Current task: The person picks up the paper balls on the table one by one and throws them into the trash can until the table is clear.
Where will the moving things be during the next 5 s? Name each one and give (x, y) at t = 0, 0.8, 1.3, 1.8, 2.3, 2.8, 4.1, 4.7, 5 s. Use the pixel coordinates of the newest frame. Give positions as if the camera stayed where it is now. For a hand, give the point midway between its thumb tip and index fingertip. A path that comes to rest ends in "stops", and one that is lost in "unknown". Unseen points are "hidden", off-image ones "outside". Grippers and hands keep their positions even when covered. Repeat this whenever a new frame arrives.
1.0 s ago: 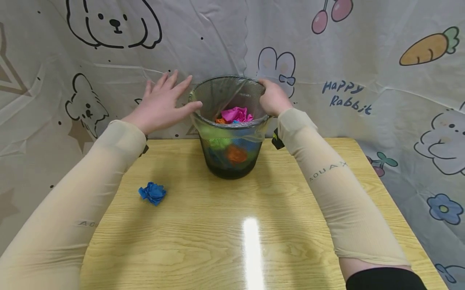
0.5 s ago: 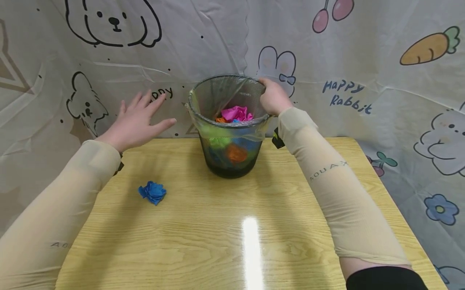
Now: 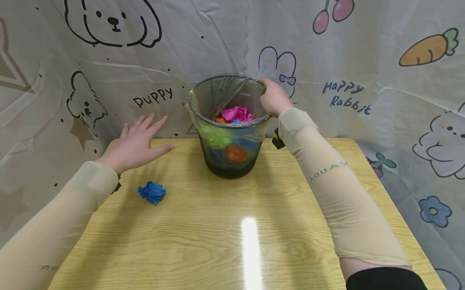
crumpled blue paper ball: (152, 193) (152, 193) (152, 193) (159, 195) (158, 194) (155, 180) (147, 110) (159, 86) (177, 84)
left hand: (168, 132) (167, 177) (167, 187) (166, 192) (162, 193) (157, 181) (154, 112) (166, 88) (185, 87)

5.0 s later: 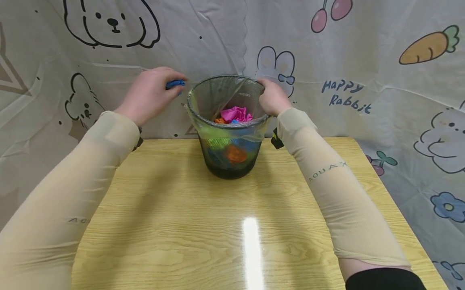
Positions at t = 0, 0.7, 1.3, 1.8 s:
crumpled blue paper ball: (175, 84) (214, 99) (215, 99) (216, 121)
left hand: (184, 87) (220, 101) (221, 99) (215, 88)

